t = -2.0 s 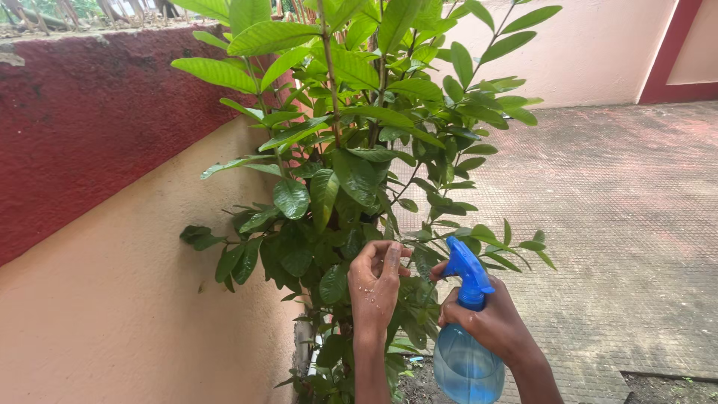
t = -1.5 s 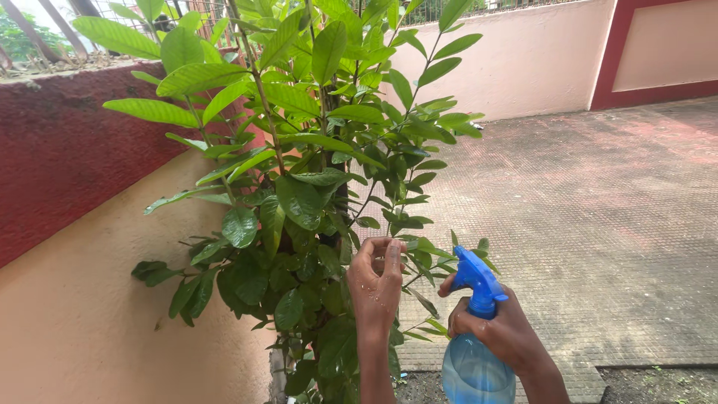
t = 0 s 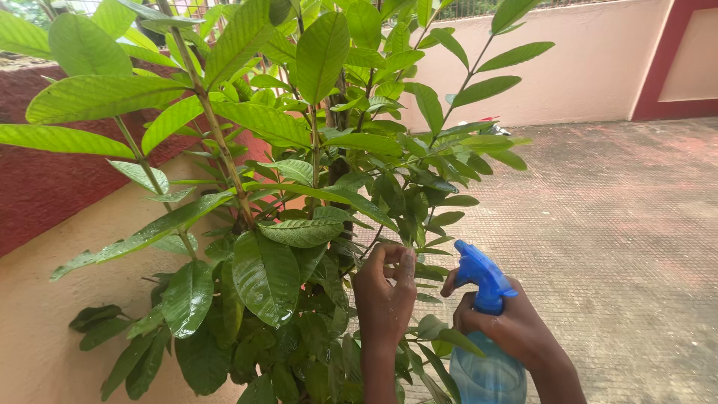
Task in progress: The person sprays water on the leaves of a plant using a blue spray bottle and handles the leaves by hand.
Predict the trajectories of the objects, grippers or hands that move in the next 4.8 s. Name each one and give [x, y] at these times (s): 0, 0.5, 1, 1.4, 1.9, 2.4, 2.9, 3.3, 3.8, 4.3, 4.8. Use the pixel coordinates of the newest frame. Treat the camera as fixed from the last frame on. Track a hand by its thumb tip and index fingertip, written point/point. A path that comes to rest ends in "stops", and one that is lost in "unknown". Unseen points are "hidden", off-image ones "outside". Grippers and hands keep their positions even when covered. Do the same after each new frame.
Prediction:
blue spray bottle: [487, 337] [493, 304] [465, 306] [445, 328] [462, 363] outside outside outside outside outside outside
left hand: [410, 251]/[407, 254] [394, 241]/[387, 243] [338, 250]/[329, 256] [345, 265]/[342, 272] [336, 330]/[329, 335] [325, 379]/[316, 377] [336, 369]/[325, 367] [345, 361]/[329, 359] [335, 362]/[327, 362] [333, 363]/[327, 362] [317, 390]/[345, 378]
right hand: [463, 318]/[446, 290] [470, 311]/[445, 285] [453, 326]/[421, 299] [434, 350]/[403, 325] [438, 367]/[409, 343] outside outside/[415, 394] [439, 400]/[413, 377] [442, 400]/[416, 381] outside/[414, 378] outside

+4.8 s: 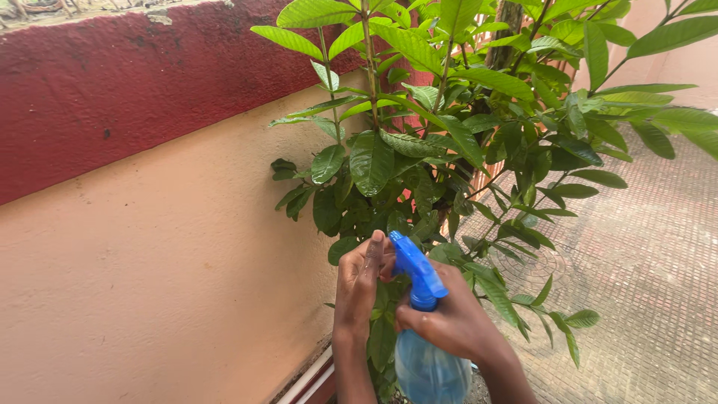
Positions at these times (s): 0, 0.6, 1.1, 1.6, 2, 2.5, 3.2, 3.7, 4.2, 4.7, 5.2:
blue spray bottle: [429, 334] [404, 355] [401, 339] [408, 342] [428, 374] [445, 393] [465, 395] [476, 399] outside [485, 398] [485, 392]
left hand: [378, 233]/[404, 248] [421, 314]/[391, 271] [416, 299]/[393, 255] [374, 275]/[370, 274] [380, 294]/[372, 277] [385, 296]/[371, 265] [385, 294]/[382, 284] [396, 307]/[378, 307] [390, 293]/[403, 299] [385, 286]/[402, 303] [373, 285]/[386, 305]
right hand: [401, 313]/[387, 279] [373, 326]/[360, 287] [372, 316]/[371, 283] [387, 312]/[390, 291] [404, 362]/[402, 332] [415, 387]/[408, 354] [433, 394]/[421, 367] [443, 394]/[429, 368] outside/[429, 371] [455, 394]/[437, 367] [453, 371]/[445, 349]

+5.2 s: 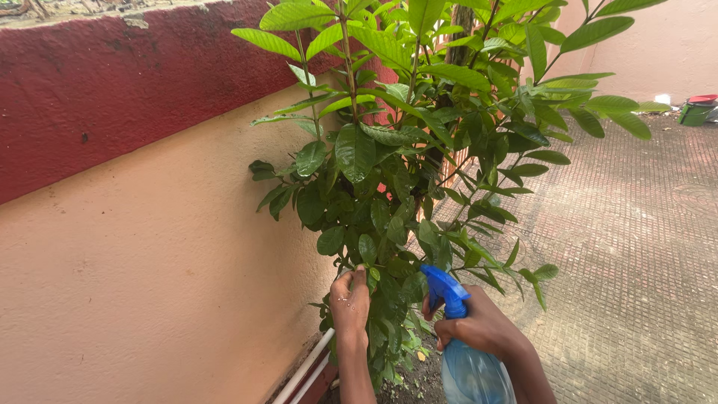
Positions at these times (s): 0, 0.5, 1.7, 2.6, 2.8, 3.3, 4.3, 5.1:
blue spray bottle: [467, 346] [460, 348] [462, 350] [470, 365] [474, 366] [481, 362] [499, 380] [520, 383]
left hand: [358, 267]/[372, 285] [377, 269]/[370, 274] [371, 272]/[367, 272] [375, 271]/[375, 264] [369, 268]/[370, 263] [379, 262]/[378, 260] [402, 252]/[399, 254] [438, 282]/[432, 281]
right hand: [437, 332]/[429, 314] [429, 332]/[419, 316] [433, 332]/[425, 316] [443, 336]/[435, 319] [447, 338]/[439, 322] [453, 336]/[444, 321] [466, 350]/[458, 340] [490, 353]/[480, 338]

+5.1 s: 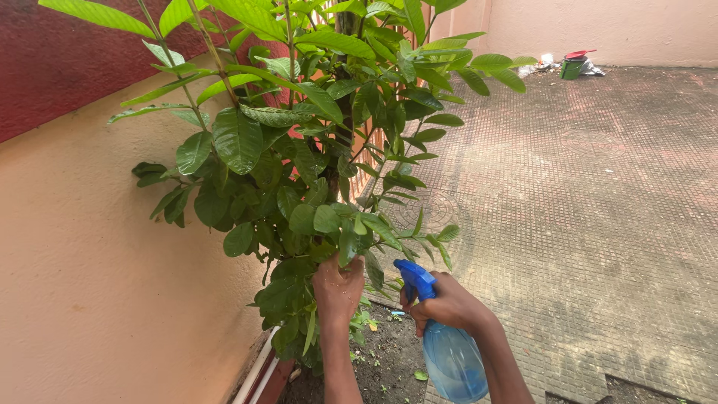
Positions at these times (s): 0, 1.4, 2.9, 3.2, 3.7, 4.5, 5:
blue spray bottle: [444, 337] [451, 322] [400, 316] [405, 311] [419, 307] [434, 312] [431, 315]
left hand: [359, 259]/[355, 259] [354, 254]/[352, 251] [312, 231]/[313, 236] [311, 233]/[313, 236] [323, 226]/[312, 221] [359, 234]/[349, 235] [329, 239]/[327, 238]
right hand: [415, 316]/[406, 304] [423, 307]/[412, 292] [368, 300]/[358, 285] [371, 295]/[365, 280] [390, 295]/[374, 272] [403, 299]/[390, 282] [399, 301]/[386, 285]

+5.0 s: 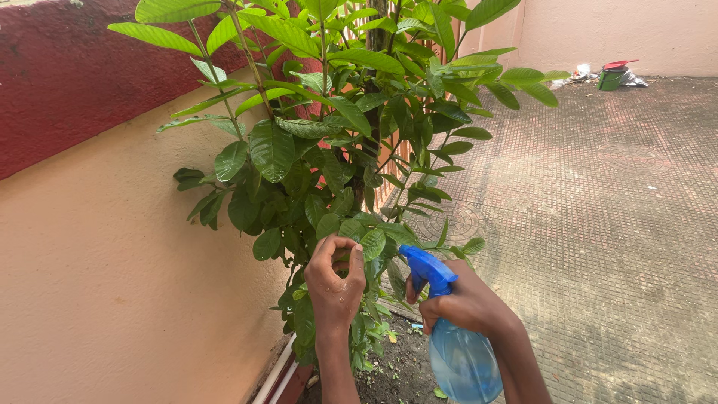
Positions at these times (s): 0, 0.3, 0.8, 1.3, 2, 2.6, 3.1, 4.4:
blue spray bottle: [457, 332] [461, 330] [464, 337] [469, 345] [451, 330] [388, 311] [318, 314] [324, 261]
left hand: [356, 249]/[355, 247] [345, 251]/[344, 252] [334, 251]/[333, 255] [335, 250]/[336, 251] [340, 244]/[340, 246] [339, 237]/[337, 242] [316, 298]/[298, 237] [312, 246]/[297, 209]
right hand: [424, 315]/[411, 298] [431, 313]/[418, 294] [432, 322]/[418, 297] [441, 331]/[421, 312] [424, 315]/[405, 291] [367, 298]/[356, 270] [304, 286]/[307, 255] [312, 256]/[310, 233]

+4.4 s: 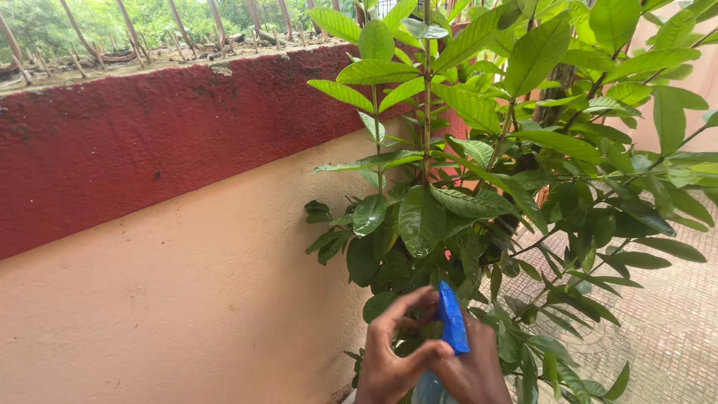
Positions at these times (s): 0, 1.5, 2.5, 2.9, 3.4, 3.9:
blue spray bottle: [447, 359] [451, 334] [420, 359] [410, 360] [394, 352] [391, 358]
left hand: [448, 349]/[430, 291] [397, 249]/[394, 249] [387, 289]/[381, 280] [424, 348]/[399, 288] [419, 336]/[393, 300] [404, 336]/[391, 290]
right hand: [427, 342]/[428, 313] [436, 297]/[431, 272] [399, 329]/[394, 315] [390, 330]/[396, 310] [388, 353]/[385, 294] [379, 350]/[381, 310]

